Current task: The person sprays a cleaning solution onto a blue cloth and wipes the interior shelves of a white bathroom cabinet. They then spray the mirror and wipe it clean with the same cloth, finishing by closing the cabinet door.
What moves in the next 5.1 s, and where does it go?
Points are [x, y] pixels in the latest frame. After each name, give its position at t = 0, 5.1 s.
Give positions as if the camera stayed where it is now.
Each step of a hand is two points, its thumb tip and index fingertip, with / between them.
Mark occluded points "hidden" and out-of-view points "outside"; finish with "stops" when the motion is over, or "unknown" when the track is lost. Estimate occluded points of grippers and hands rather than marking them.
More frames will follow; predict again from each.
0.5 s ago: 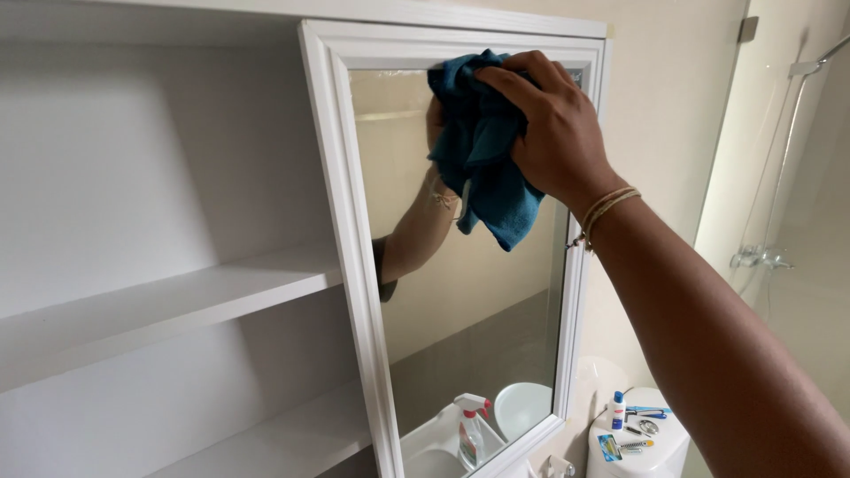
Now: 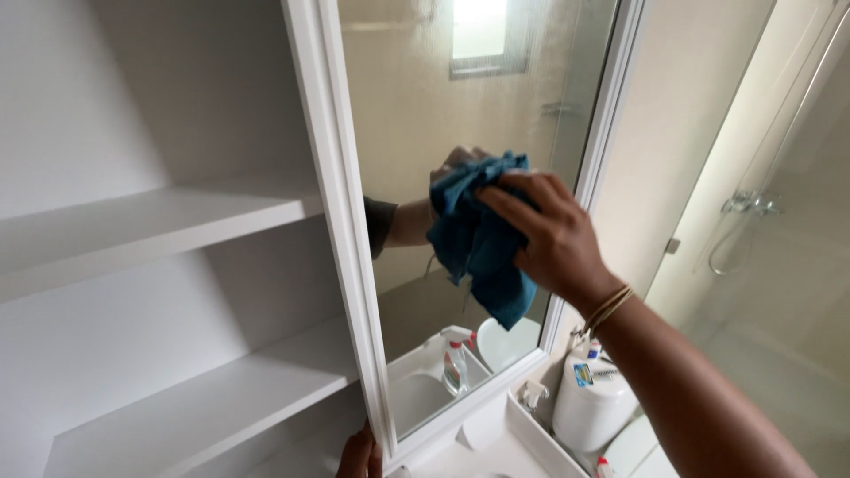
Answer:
blue cloth: [481, 236] [558, 97]
white-framed mirrored cabinet door: [462, 199] [415, 200]
left hand: [374, 451]/[384, 425] [362, 449]/[366, 427]
right hand: [512, 221]/[482, 192] [583, 85]/[613, 36]

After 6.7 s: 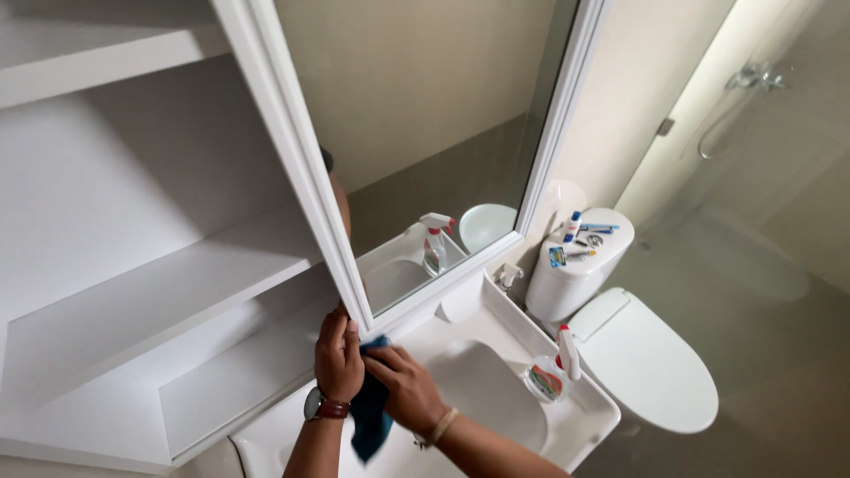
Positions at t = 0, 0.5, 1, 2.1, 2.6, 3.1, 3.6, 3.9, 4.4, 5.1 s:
blue cloth: [371, 405] outside outside [700, 434] [762, 390] [747, 339] [744, 331] [735, 326] [733, 332] [723, 335]
white-framed mirrored cabinet door: [418, 126] [407, 193] [413, 248] [376, 242] [376, 242] [376, 242] [428, 284] [398, 295] [401, 292] [382, 314]
left hand: [351, 325]/[348, 300] [349, 322]/[347, 299] [358, 322]/[329, 290] [548, 407]/[545, 391] [645, 405]/[637, 396] [637, 369]/[626, 358] [578, 255]/[569, 217] [529, 257]/[520, 226] [525, 250]/[525, 220] [493, 270]/[485, 234]
right hand: [390, 380]/[363, 360] [513, 461]/[514, 435] outside [707, 409]/[695, 396] [762, 365]/[745, 352] [748, 323]/[733, 311] [745, 308]/[728, 305] [732, 298]/[717, 298] [728, 306]/[712, 304] [720, 309]/[706, 306]

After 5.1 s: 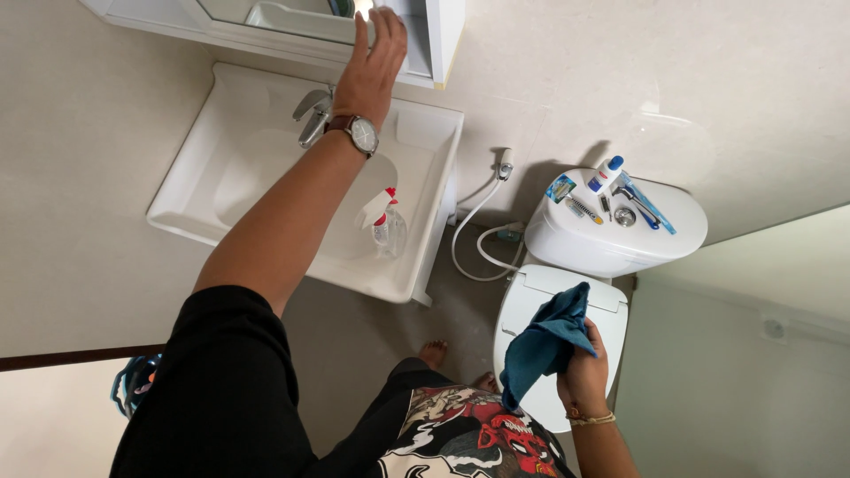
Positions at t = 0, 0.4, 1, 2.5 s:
blue cloth: [547, 343] [545, 340] [541, 338] [459, 310]
white-framed mirrored cabinet door: [279, 24] [240, 21] [205, 22] [194, 27]
left hand: [383, 68]/[397, 21] [349, 56]/[346, 4] [311, 63]/[297, 5] [375, 261]/[367, 216]
right hand: [576, 329]/[572, 316] [574, 325]/[572, 313] [570, 329]/[568, 314] [467, 298]/[484, 276]

